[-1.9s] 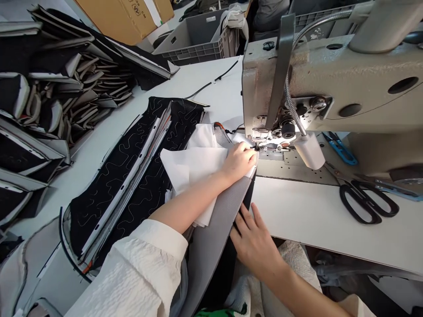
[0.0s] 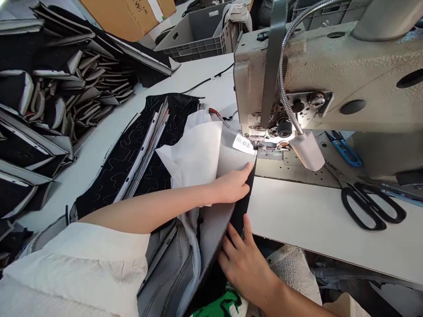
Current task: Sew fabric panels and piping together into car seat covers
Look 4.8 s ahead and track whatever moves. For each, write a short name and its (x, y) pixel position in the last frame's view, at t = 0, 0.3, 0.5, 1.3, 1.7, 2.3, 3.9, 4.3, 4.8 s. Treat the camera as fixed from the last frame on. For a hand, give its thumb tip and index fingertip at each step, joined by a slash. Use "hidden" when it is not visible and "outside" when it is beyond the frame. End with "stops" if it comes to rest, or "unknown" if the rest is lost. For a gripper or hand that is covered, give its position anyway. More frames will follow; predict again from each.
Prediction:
grey and black quilted seat cover: (169, 207) (177, 199) (178, 199) (158, 197) (155, 194) (163, 189) (171, 177) (173, 174) (174, 165)
black fabric panel with grey backing: (221, 260) (222, 249) (223, 250) (194, 265) (194, 271) (198, 278) (190, 264) (188, 271) (182, 263)
left hand: (243, 185)/(251, 164) (250, 171)/(255, 152) (248, 166)/(255, 151) (160, 180)/(166, 169) (226, 208)/(234, 178) (235, 204)/(245, 177) (223, 203)/(240, 177) (235, 204)/(246, 178) (242, 182)/(252, 159)
right hand: (221, 258)/(220, 252) (227, 240)/(223, 234) (227, 233)/(223, 228) (192, 280)/(194, 261) (209, 248)/(202, 240) (201, 263)/(195, 247) (182, 260)/(211, 243) (196, 252)/(189, 253) (195, 234)/(184, 224)

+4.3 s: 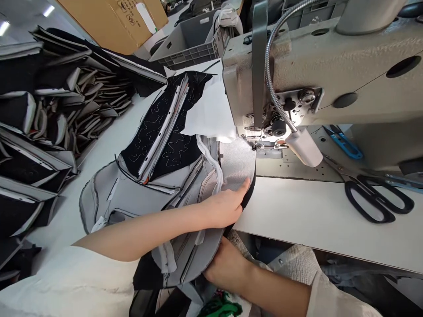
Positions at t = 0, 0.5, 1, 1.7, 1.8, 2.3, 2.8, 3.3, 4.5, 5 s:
grey and black quilted seat cover: (173, 180) (174, 171) (176, 167) (176, 164) (176, 164) (176, 162) (180, 156) (184, 149) (188, 144) (189, 139)
black fabric panel with grey backing: (195, 277) (188, 270) (183, 264) (198, 255) (197, 256) (205, 250) (234, 230) (240, 213) (230, 213) (230, 211)
left hand: (237, 206)/(247, 178) (243, 183)/(251, 160) (239, 189)/(247, 164) (245, 195)/(252, 164) (232, 195)/(245, 170) (236, 185)/(248, 165) (235, 182)/(247, 164) (237, 173)/(249, 154) (238, 164)/(242, 169) (248, 162)/(256, 156)
right hand: (202, 257)/(195, 259) (199, 239)/(187, 230) (210, 240)/(206, 240) (234, 237)/(222, 226) (231, 233)/(221, 221) (235, 239)/(225, 226) (259, 217)/(244, 211) (269, 196)/(249, 191) (244, 202)/(236, 197) (250, 206)/(240, 201)

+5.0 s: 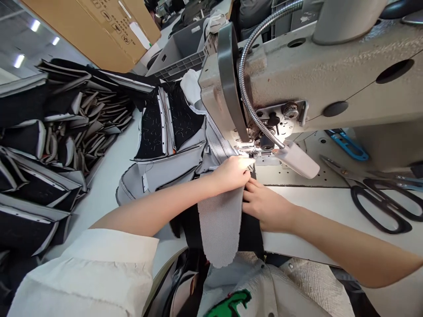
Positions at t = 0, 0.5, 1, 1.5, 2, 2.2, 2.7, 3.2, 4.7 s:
grey and black quilted seat cover: (184, 154) (182, 154) (181, 155) (180, 160) (180, 159) (178, 158) (175, 161) (175, 158) (184, 157)
black fabric panel with grey backing: (231, 225) (232, 238) (225, 228) (226, 235) (231, 238) (229, 234) (232, 231) (231, 231) (227, 228)
left hand: (245, 171)/(254, 163) (230, 202)/(240, 165) (235, 179)/(243, 170) (245, 173)/(249, 165) (248, 173)/(250, 158) (249, 175)/(250, 160) (247, 174)/(249, 166) (246, 175)/(248, 165) (248, 161)/(249, 172)
right hand: (251, 218)/(241, 213) (232, 248)/(216, 233) (231, 241)/(213, 226) (237, 224)/(237, 227) (246, 220)/(239, 220) (255, 197)/(245, 200) (260, 167)/(254, 161) (260, 187)/(253, 182) (231, 205)/(229, 205)

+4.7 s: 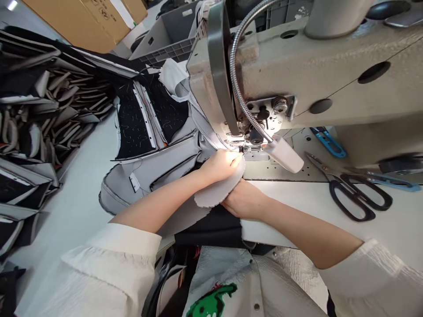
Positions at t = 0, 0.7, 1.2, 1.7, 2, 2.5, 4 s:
grey and black quilted seat cover: (172, 150) (160, 150) (165, 149) (167, 152) (164, 151) (166, 148) (162, 148)
black fabric panel with grey backing: (215, 222) (209, 226) (210, 226) (211, 225) (216, 215) (217, 215) (221, 215)
left hand: (238, 156)/(239, 167) (252, 201)/(247, 183) (245, 186)/(243, 160) (237, 193)/(240, 159) (228, 169)/(239, 163) (238, 173)/(241, 156) (231, 171)/(239, 164)
right hand: (220, 200)/(218, 199) (247, 179)/(245, 183) (253, 170)/(244, 172) (248, 172)/(244, 176) (251, 177)/(242, 179) (256, 164)/(248, 167) (253, 163)/(241, 157)

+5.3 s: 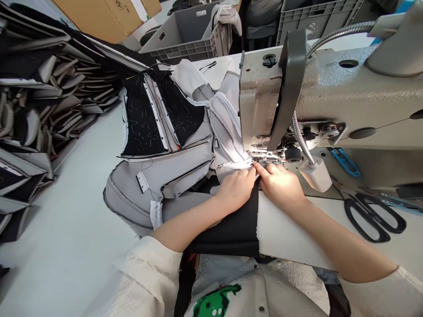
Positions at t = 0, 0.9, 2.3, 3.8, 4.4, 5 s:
grey and black quilted seat cover: (180, 150) (184, 147) (188, 151) (190, 135) (193, 135) (189, 133)
left hand: (247, 181)/(252, 169) (246, 176)/(255, 177) (250, 190)/(254, 163) (244, 183)/(252, 174) (241, 184)/(251, 176) (243, 169)/(252, 169)
right hand: (267, 177)/(256, 165) (260, 208)/(250, 198) (247, 230)/(235, 224) (252, 220)/(241, 209) (258, 215)/(247, 209) (262, 196)/(245, 188)

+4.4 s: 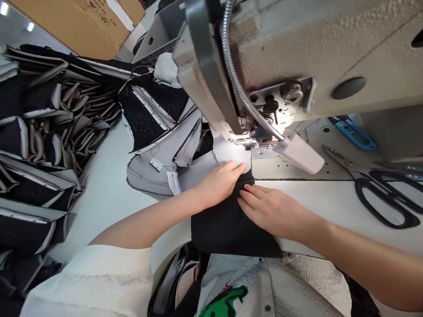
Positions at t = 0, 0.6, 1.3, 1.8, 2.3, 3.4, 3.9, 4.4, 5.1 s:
grey and black quilted seat cover: (173, 132) (171, 131) (137, 127) (137, 127) (137, 127) (157, 127) (162, 124) (152, 125) (135, 146)
black fabric panel with grey backing: (228, 220) (230, 218) (225, 242) (164, 203) (220, 243) (228, 230) (225, 221) (224, 222) (229, 234)
left hand: (234, 176)/(245, 167) (235, 160)/(245, 158) (253, 191)/(245, 206) (186, 132)/(199, 157) unknown
right hand: (252, 206)/(241, 201) (257, 186)/(238, 180) (255, 162)/(250, 155) (255, 155)/(250, 152) (247, 162)/(249, 162) (260, 179)/(243, 163) (259, 181)/(243, 167) (265, 184)/(244, 172) (214, 184)/(201, 168)

